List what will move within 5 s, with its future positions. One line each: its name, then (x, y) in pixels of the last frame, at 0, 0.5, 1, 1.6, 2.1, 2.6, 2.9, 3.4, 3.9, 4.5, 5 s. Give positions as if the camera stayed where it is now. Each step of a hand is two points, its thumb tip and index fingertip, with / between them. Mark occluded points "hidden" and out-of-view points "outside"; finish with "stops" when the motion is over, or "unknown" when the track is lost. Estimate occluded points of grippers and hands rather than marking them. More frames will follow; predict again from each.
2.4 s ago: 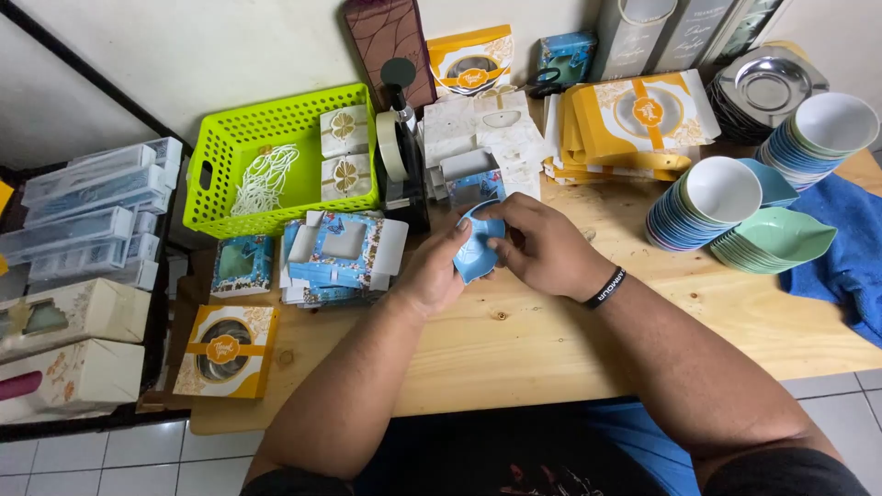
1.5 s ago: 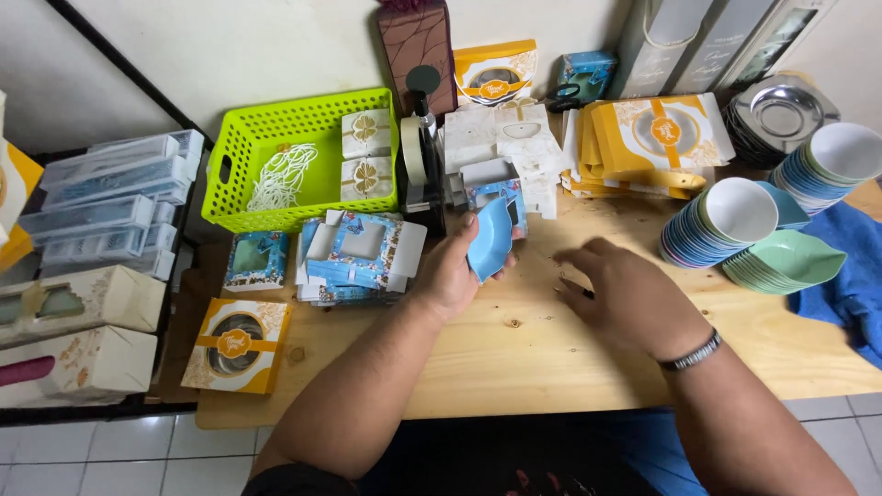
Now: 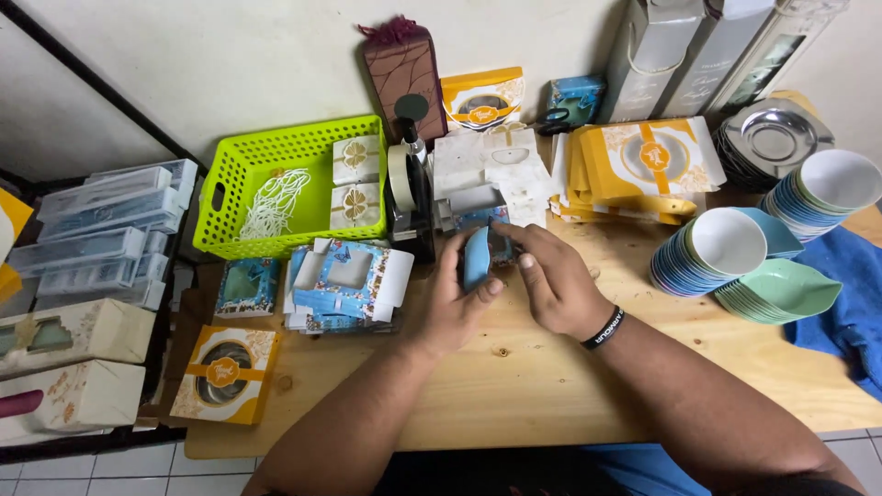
blue leaf-shaped dish: (477, 258) (477, 265) (479, 262) (465, 264) (470, 264) (470, 266) (465, 246) (471, 269) (483, 266) (486, 271) (487, 282)
small black-handled knife: (517, 248) (504, 273) (524, 252) (515, 250) (569, 495) (538, 340) (529, 291) (519, 241) (513, 258) (517, 251) (521, 245)
left hand: (498, 275)/(473, 226) (518, 287)/(485, 231) (509, 283)/(483, 236) (458, 261)/(468, 233) (467, 259)/(476, 234) (467, 254)/(473, 236) (461, 238)/(468, 221) (464, 251)/(474, 235) (503, 280)/(493, 243) (511, 291)/(500, 251) (494, 288)/(498, 253)
right hand: (532, 248)/(494, 225) (501, 274)/(476, 237) (515, 252)/(502, 210) (502, 254)/(490, 229) outside outside outside (503, 245)/(493, 228) (505, 256)/(482, 226) (509, 252)/(488, 235) (519, 248)/(500, 228)

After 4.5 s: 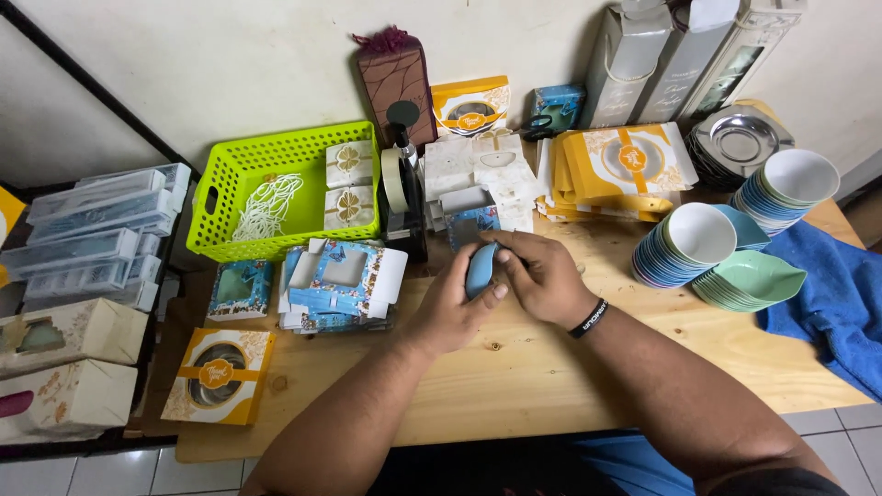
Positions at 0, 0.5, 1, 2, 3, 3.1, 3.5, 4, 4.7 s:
blue leaf-shaped dish: (480, 270) (480, 281) (480, 297) (482, 302) (477, 273) (474, 273) (480, 282) (488, 283) (483, 261)
left hand: (503, 289)/(493, 251) (487, 286)/(491, 253) (483, 289)/(504, 269) (489, 299)/(501, 283) (476, 267)/(468, 271) (476, 267)/(468, 267) (477, 275)/(475, 252) (469, 273)/(473, 247) (502, 282)/(486, 240)

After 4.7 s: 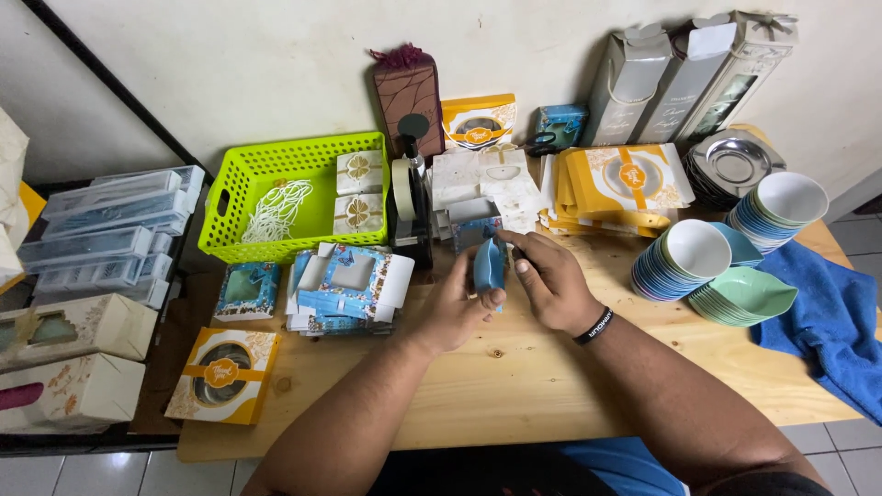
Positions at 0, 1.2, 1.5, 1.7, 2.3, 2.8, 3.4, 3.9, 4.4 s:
blue leaf-shaped dish: (489, 271) (493, 275) (492, 276) (493, 278) (485, 293) (489, 302) (490, 300) (478, 279) (478, 282)
left hand: (507, 292)/(492, 251) (520, 308)/(499, 251) (518, 308)/(498, 253) (517, 309)/(499, 253) (497, 295)/(503, 269) (499, 313)/(509, 303) (500, 304)/(506, 306) (479, 268)/(487, 287) (480, 276)/(485, 289)
right hand: (523, 255)/(497, 235) (512, 257)/(493, 246) (510, 255)/(492, 245) (511, 255)/(496, 250) (509, 262)/(488, 257) (513, 258)/(489, 256) (513, 255)/(493, 261) (506, 262)/(491, 259) (508, 266)/(494, 249)

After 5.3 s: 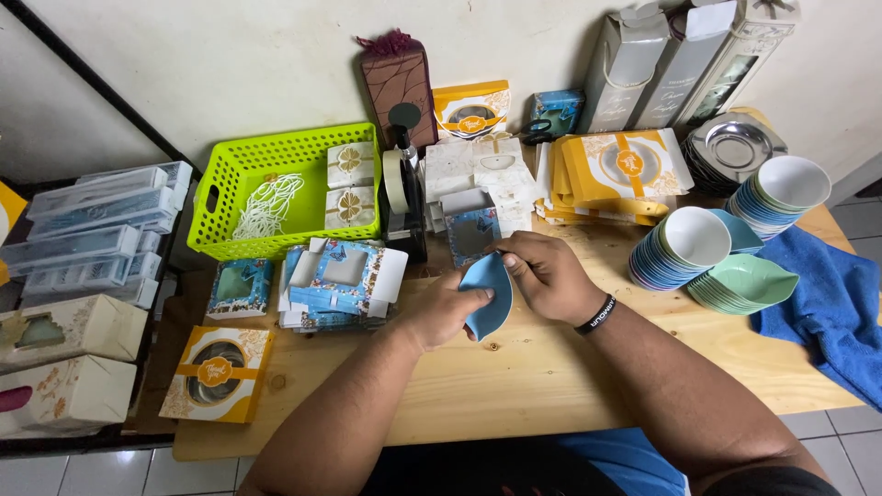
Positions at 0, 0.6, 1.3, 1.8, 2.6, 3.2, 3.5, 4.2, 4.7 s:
blue leaf-shaped dish: (487, 295) (464, 260) (455, 256) (462, 260) (479, 282) (486, 300) (487, 306) (490, 312) (496, 303)
small black-handled knife: (503, 252) (498, 258) (506, 272) (508, 266) (497, 259) (502, 262) (500, 262) (498, 264) (513, 260)
left hand: (488, 291)/(487, 275) (464, 257)/(463, 254) (462, 248)/(455, 247) (470, 251)/(466, 258) (487, 278)/(482, 267) (492, 300)/(496, 284) (492, 303)/(499, 289) (494, 311)/(503, 292) (505, 297)/(507, 271)
right hand: (506, 248)/(486, 247) (510, 257)/(478, 237) (491, 275)/(490, 267) (494, 267)/(490, 262) (499, 256)/(501, 267) (499, 262)/(502, 273) (497, 260)/(504, 273) (499, 260)/(505, 276) (500, 259)/(498, 265)

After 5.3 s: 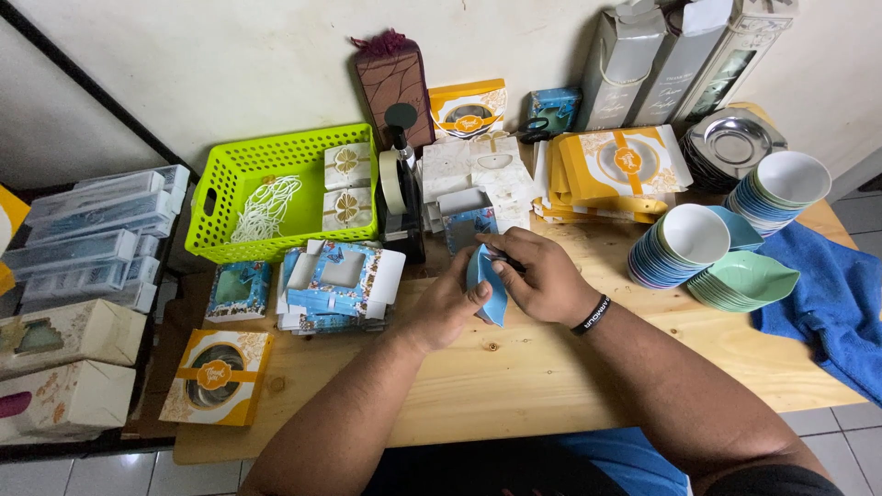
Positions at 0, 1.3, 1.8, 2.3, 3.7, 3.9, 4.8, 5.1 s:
blue leaf-shaped dish: (487, 285) (478, 274) (475, 277) (475, 275) (470, 284) (472, 279) (475, 274) (472, 268)
small black-handled knife: (506, 259) (502, 261) hidden hidden hidden hidden hidden (505, 234)
left hand: (491, 280)/(494, 253) (510, 293)/(491, 242) (505, 298)/(489, 257) (508, 301)/(487, 249) (492, 304)/(489, 270) (493, 304)/(487, 271) (496, 300)/(487, 254) (498, 302)/(484, 247)
right hand: (495, 256)/(481, 243) (500, 261)/(474, 240) (493, 264)/(466, 245) (496, 257)/(470, 238) (484, 276)/(456, 260) (491, 263)/(462, 244) (495, 254)/(473, 235) (507, 235)/(491, 209)

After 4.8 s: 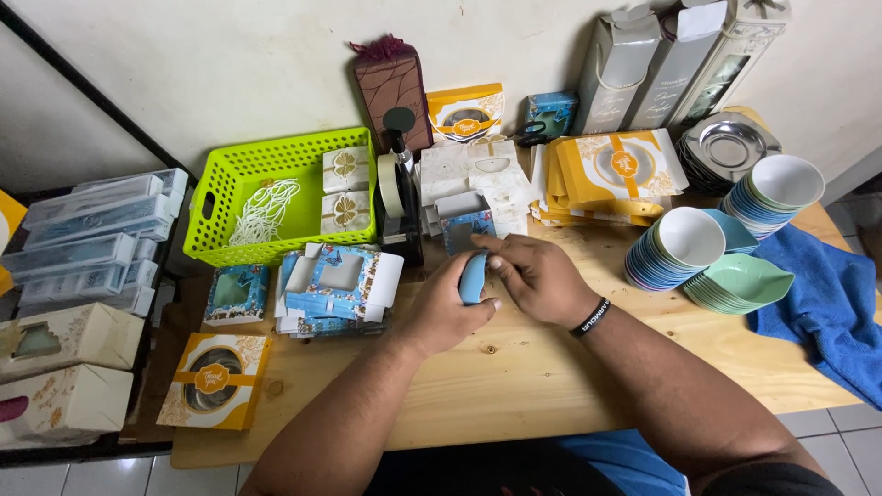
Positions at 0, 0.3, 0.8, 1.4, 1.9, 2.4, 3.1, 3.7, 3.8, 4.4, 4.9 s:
blue leaf-shaped dish: (473, 277) (470, 271) (474, 279) (468, 275) (468, 278) (475, 282) (480, 294) (490, 279) (489, 281) (475, 266) (475, 263)
small black-handled knife: hidden (503, 238) (504, 264) (499, 275) (498, 275) (500, 261) (508, 267) (516, 260) (515, 262) (500, 267) (512, 266)
left hand: (494, 302)/(485, 257) (496, 305)/(482, 250) (507, 313)/(482, 244) (493, 313)/(473, 256) (493, 308)/(473, 252) (503, 313)/(487, 253) (496, 304)/(500, 279) (502, 326)/(500, 263) (504, 329)/(498, 253) (493, 304)/(470, 228) (493, 302)/(470, 227)
right hand: (493, 257)/(471, 238) (505, 238)/(489, 212) (492, 263)/(470, 240) (486, 272)/(461, 248) (483, 273)/(457, 252) (493, 258)/(466, 240) (495, 271)/(491, 263) (498, 260)/(487, 232) (495, 263)/(482, 233) (499, 268)/(466, 229) (499, 268)/(475, 234)

